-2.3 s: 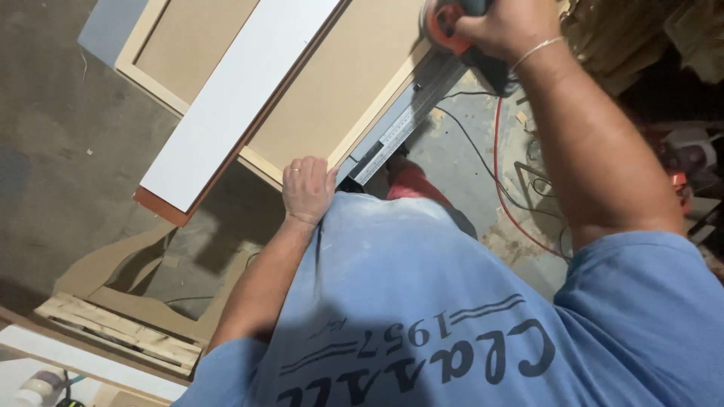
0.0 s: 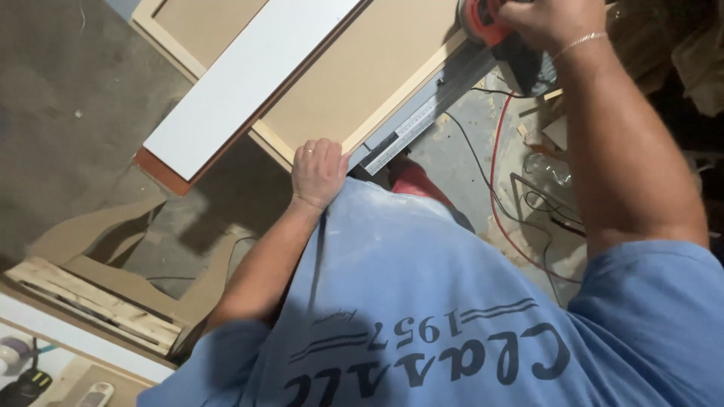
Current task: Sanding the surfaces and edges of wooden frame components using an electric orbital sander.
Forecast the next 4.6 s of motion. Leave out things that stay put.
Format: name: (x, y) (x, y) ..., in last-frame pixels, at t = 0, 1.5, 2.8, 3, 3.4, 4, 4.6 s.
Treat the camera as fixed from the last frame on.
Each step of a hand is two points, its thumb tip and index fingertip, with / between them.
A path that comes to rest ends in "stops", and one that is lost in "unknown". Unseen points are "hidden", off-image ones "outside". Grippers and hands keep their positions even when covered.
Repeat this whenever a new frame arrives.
orange and black orbital sander: (496, 23) (461, 48) (421, 86) (376, 129) (320, 193) (364, 153) (546, 1)
left hand: (348, 154)/(335, 158) (336, 157)/(336, 162) (306, 149)/(295, 119) (306, 149)/(294, 120) (305, 149)/(293, 119) (310, 157)/(294, 121) (308, 158)/(295, 122)
right hand: (499, 17)/outside (457, 69)/(477, 3) (423, 104)/(431, 35) (381, 150)/(378, 91) (337, 218)/(309, 178) (374, 184)/(361, 127) (550, 14)/outside

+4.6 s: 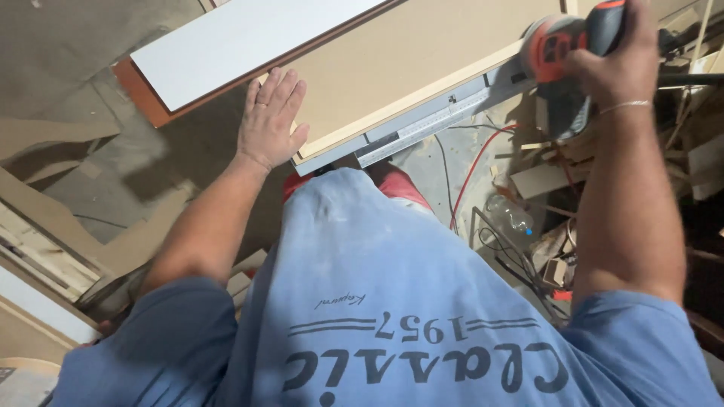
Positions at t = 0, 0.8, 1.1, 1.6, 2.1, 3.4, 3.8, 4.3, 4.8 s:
orange and black orbital sander: (571, 47) (455, 83) (390, 112) (322, 151) (319, 148) (304, 135) (299, 141) (274, 140) (252, 106)
light wooden frame with MDF panel: (390, 40) (390, 40) (390, 40) (390, 40) (390, 40) (390, 40) (390, 40) (344, 18) (340, 11)
left hand: (304, 125)/(304, 83) (305, 124)/(301, 81) (306, 123)/(301, 80) (303, 119)/(296, 86) (296, 138)/(276, 104) outside outside outside outside
right hand: (572, 60)/(611, 5) (456, 103)/(480, 36) (391, 136)/(402, 74) (326, 183)/(319, 124) (337, 178)/(314, 117) (302, 171)/(322, 109) (294, 175)/(320, 120) (263, 177)/(289, 120) (249, 145)/(272, 84)

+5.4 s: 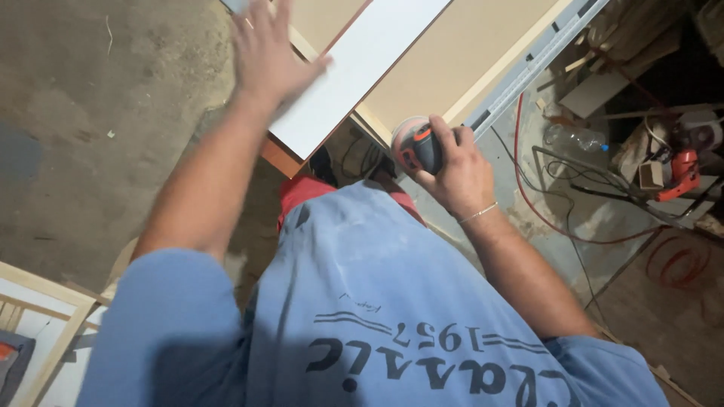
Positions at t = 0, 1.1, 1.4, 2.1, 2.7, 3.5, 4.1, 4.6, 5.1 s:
orange and black orbital sander: (419, 146) (405, 154) (407, 160) (430, 151) (454, 140) (459, 125) (433, 149) (400, 135) (374, 119)
stacked white and red-brown boards: (373, 43) (373, 43) (373, 43) (424, 31) (410, 18) (363, 25) stops
light wooden frame with MDF panel: (424, 32) (424, 32) (424, 32) (424, 32) (424, 32) (424, 22) (423, 18) (413, 29) (409, 31)
left hand: (332, 65)/outside (332, 41)/outside (332, 43)/outside (375, 144)/(364, 64) (352, 123)/(354, 44) (281, 18)/outside (292, 3)/(273, 5) (298, 17)/(276, 10) (299, 16)/(275, 4)
right hand: (413, 174)/(432, 123) (410, 183)/(418, 129) (412, 187)/(416, 134) (420, 186)/(427, 131) (446, 174)/(453, 119) (448, 150)/(481, 98) (428, 182)/(451, 129) (403, 174)/(414, 120) (362, 148)/(382, 101)

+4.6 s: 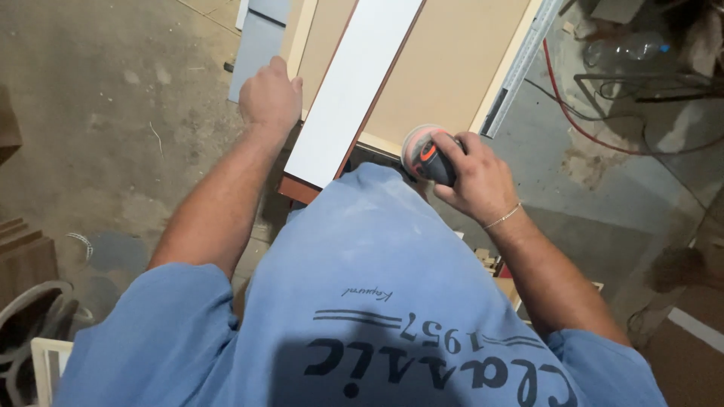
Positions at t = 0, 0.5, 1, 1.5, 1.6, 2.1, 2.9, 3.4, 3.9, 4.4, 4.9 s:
orange and black orbital sander: (428, 156) (398, 153) (429, 162) (399, 150) (400, 152) (437, 163) (388, 144) (433, 164) (418, 160) (392, 147) (416, 157)
right hand: (443, 189)/(436, 138) (397, 181)/(400, 135) (443, 193)/(436, 141) (407, 186)/(398, 134) (403, 185)/(400, 137) (450, 197)/(445, 144) (389, 179)/(386, 126) (444, 197)/(441, 145) (422, 189)/(423, 141) (378, 178)/(391, 126) (413, 183)/(423, 135)

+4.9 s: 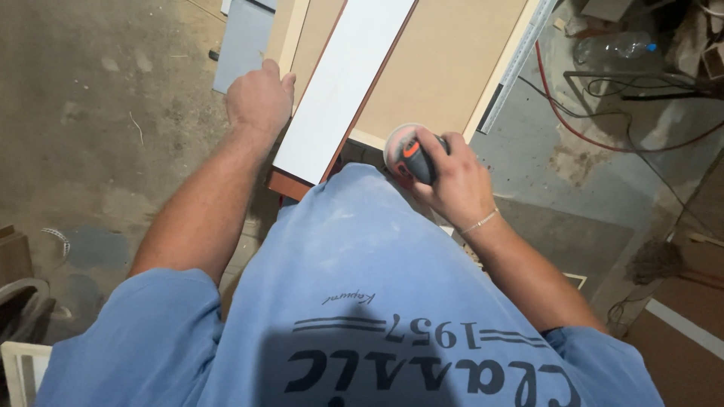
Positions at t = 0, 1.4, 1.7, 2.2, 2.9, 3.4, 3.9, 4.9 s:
orange and black orbital sander: (412, 155) (535, 157) (553, 146) (534, 176) (484, 207) (468, 206) (441, 184) (307, 124)
stacked white and red-brown boards: (351, 54) outside outside outside outside outside stops
light wooden frame with MDF panel: (399, 47) (399, 47) (399, 47) (399, 47) (399, 47) (399, 47) (408, 15) (380, 24)
left hand: (291, 75)/(270, 82) (420, 38)/outside (401, 41)/outside outside outside outside (304, 46)/(318, 1) (299, 38)/outside
right hand: (408, 182)/(419, 133) (526, 183)/(561, 134) (543, 172)/(581, 127) (516, 197)/(570, 169) (469, 223)/(525, 205) (451, 224)/(509, 202) (428, 207)/(471, 173) (293, 140)/(335, 106)

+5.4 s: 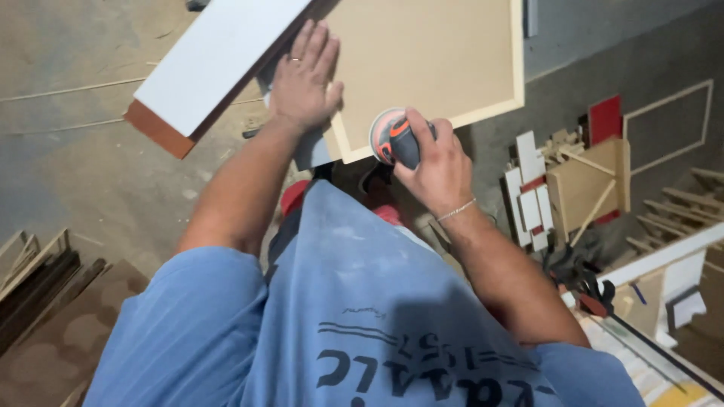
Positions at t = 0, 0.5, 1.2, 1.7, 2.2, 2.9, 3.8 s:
orange and black orbital sander: (398, 139) (472, 116) (455, 127) (382, 145) (489, 127) (525, 147) (515, 101)
light wooden frame with MDF panel: (413, 51) (413, 51) (413, 51) (413, 51) (404, 19) (403, 3) (400, 42)
left hand: (343, 82)/(336, 35) (338, 81)/(333, 34) (339, 80)/(331, 33) (338, 81)/(331, 32) (384, 148)/(383, 131) (374, 146)/(375, 133) (335, 125)/(326, 67)
right hand: (401, 166)/(410, 111) (469, 132)/(502, 79) (450, 146)/(481, 95) (388, 176)/(390, 123) (482, 149)/(523, 95) (517, 167)/(567, 118) (516, 112)/(556, 62)

